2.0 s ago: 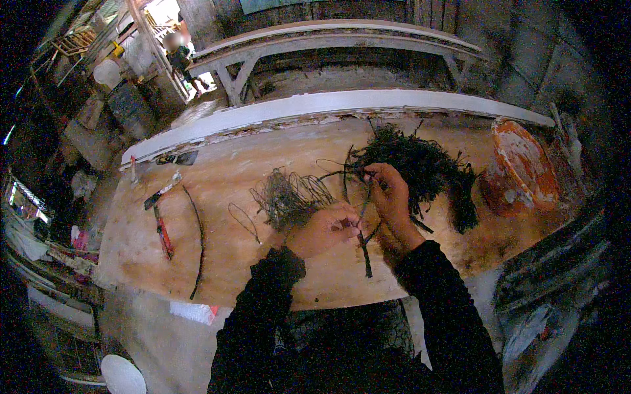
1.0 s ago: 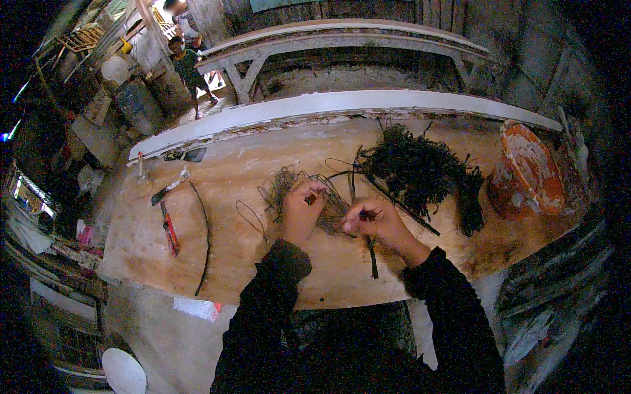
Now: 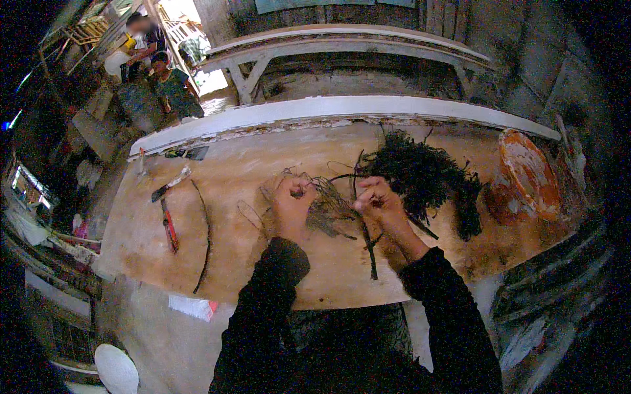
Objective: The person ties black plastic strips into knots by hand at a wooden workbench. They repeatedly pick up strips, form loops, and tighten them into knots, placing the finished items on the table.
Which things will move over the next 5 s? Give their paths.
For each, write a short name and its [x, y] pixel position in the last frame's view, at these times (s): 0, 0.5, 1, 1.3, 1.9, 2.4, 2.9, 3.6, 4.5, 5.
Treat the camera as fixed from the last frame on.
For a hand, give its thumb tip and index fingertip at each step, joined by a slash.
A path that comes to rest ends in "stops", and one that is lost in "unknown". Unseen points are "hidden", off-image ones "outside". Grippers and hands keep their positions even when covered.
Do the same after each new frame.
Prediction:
knotted black plastic strip with thin loops: [333, 196] [337, 209] [367, 207] [353, 195] [330, 215] [332, 218] [363, 205] [357, 195] [320, 196] [319, 197]
left hand: [310, 186]/[304, 186] [322, 193]/[324, 189] [364, 238]/[360, 235] [333, 204]/[331, 200] [324, 194]/[321, 191] [330, 202]/[328, 195] [356, 221]/[356, 221] [350, 219]/[350, 218] [297, 178]/[299, 182] [299, 180]/[297, 185]
right hand: [357, 205]/[360, 202] [347, 233]/[351, 228] [370, 190]/[372, 185] [372, 186]/[374, 184] [338, 248]/[333, 243] [338, 248]/[336, 243] [367, 197]/[370, 195] [376, 183]/[380, 184] [341, 227]/[344, 224] [349, 224]/[352, 218]

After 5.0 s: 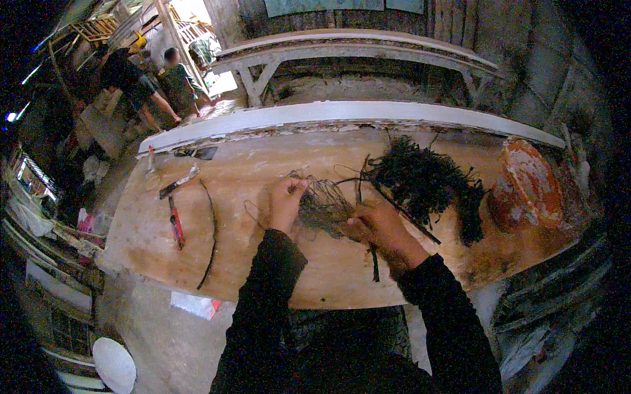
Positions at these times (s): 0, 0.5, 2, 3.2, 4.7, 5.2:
knotted black plastic strip with thin loops: [325, 199] [355, 191] [344, 183] stops
flat black plastic strip: [374, 256] [374, 256] [329, 185] [324, 186] [332, 153] [343, 179]
left hand: [306, 182]/[304, 187] [309, 184]/[305, 174] [296, 178]/[296, 172] [284, 180]/[288, 169] [323, 190]/[324, 186] [344, 203]/[344, 201]
right hand: [354, 226]/[357, 221] [370, 221]/[366, 205] [358, 212]/[356, 199] [365, 211]/[356, 217] [382, 193]/[381, 190] [355, 215]/[354, 210]

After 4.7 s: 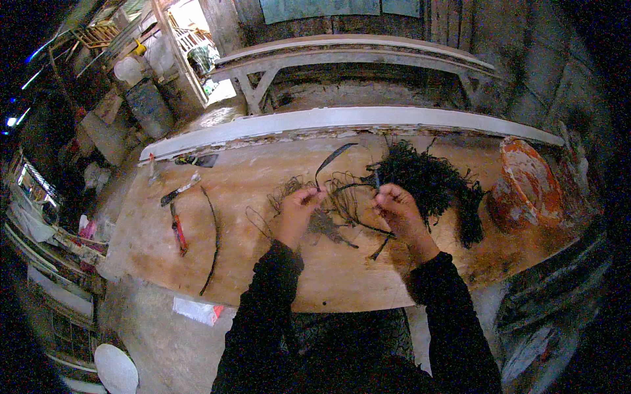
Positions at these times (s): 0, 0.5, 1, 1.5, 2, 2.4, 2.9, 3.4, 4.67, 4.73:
flat black plastic strip: [330, 160] [342, 185] [346, 195] [346, 183] [332, 183] [327, 187] [325, 188] [327, 189] [359, 206] [359, 203]
left hand: [322, 196]/[323, 192] [344, 208]/[343, 206] [343, 212]/[342, 206] [351, 211]/[353, 213] [342, 204]/[344, 208] [343, 206]/[345, 208] [346, 207]/[349, 209] [343, 208]/[342, 206] [348, 216]/[347, 215] [347, 217]/[347, 215]
right hand: [381, 197]/[379, 194] [354, 219]/[354, 215] [353, 223]/[355, 223] [357, 219]/[361, 216] [354, 226]/[349, 218] [357, 219]/[358, 213] [359, 214]/[356, 209] [352, 216]/[355, 217] [356, 225]/[360, 218] [355, 227]/[360, 219]

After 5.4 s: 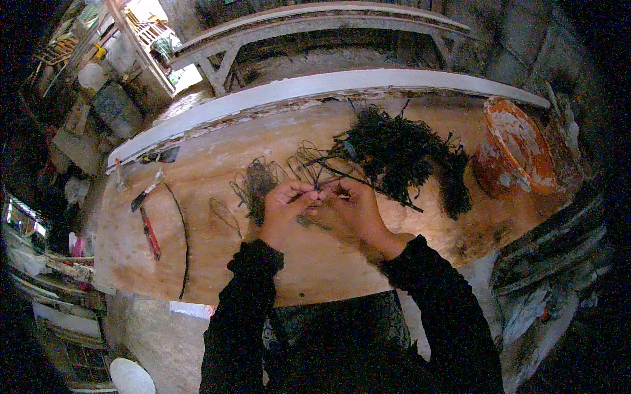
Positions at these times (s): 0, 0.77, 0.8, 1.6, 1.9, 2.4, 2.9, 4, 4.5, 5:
flat black plastic strip: [317, 181] [324, 191] [322, 194] [324, 193] [318, 188] [317, 192] stops
left hand: [313, 195]/[310, 190] [314, 201]/[313, 197] [314, 201]/[313, 197] [320, 204]/[318, 191] [316, 197]/[302, 173] [314, 199]/[308, 184] [313, 194]/[312, 189] [313, 196]/[312, 190] [317, 199]/[317, 193] [313, 196]/[315, 196]
right hand: [325, 197]/[325, 192] [327, 209]/[325, 201] [325, 211]/[324, 202] [327, 193]/[329, 193] [326, 193]/[326, 189] [319, 197]/[320, 197] [324, 192]/[322, 192] [325, 192]/[321, 193] stops

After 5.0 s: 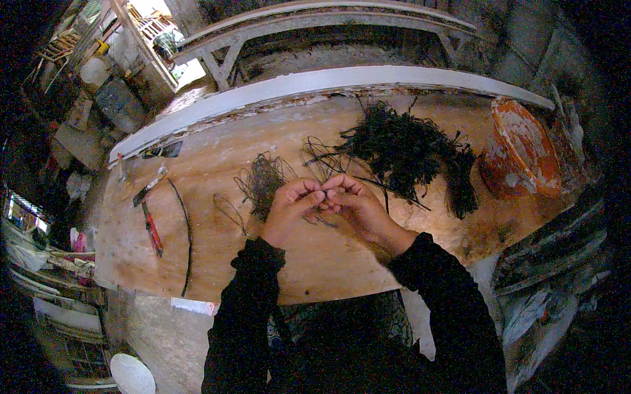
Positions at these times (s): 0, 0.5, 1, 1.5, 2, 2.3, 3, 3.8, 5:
flat black plastic strip: [323, 191] [331, 199] [320, 184] [347, 185] [337, 181] [323, 172] [336, 178] [332, 191] [329, 180]
left hand: [320, 193]/[322, 193] [317, 193]/[322, 190] [295, 176]/[302, 180] [335, 207]/[336, 187] [315, 191]/[320, 185] [301, 178]/[303, 175] [317, 196]/[318, 196] [324, 198]/[325, 196] [323, 195]/[319, 196]
right hand: [331, 194]/[326, 187] [341, 195]/[340, 182] [332, 190]/[330, 179] [356, 165]/[359, 168] [373, 158]/[367, 153] [359, 172]/[351, 165] [355, 166]/[353, 158] [340, 189]/[347, 184] [340, 190]/[344, 182]

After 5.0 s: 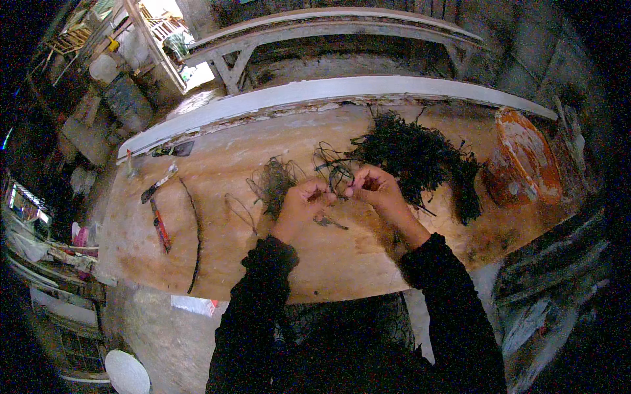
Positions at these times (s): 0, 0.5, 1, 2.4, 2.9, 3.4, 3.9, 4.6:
flat black plastic strip: [339, 184] [336, 182] [320, 194] [339, 190] [332, 179] [328, 198] [344, 186] [326, 200]
left hand: [333, 199]/[329, 199] [314, 186]/[310, 185] [305, 184]/[304, 179] [328, 201]/[328, 195] [309, 183]/[307, 183] [314, 189]/[314, 185] [330, 204]/[329, 198] [318, 187]/[316, 184]
right hand: [350, 194]/[354, 186] [355, 179]/[355, 176] [339, 216]/[338, 211] [352, 190]/[358, 182] [353, 178]/[354, 174] [339, 212]/[341, 211] [362, 174]/[364, 167] [336, 217]/[341, 214]

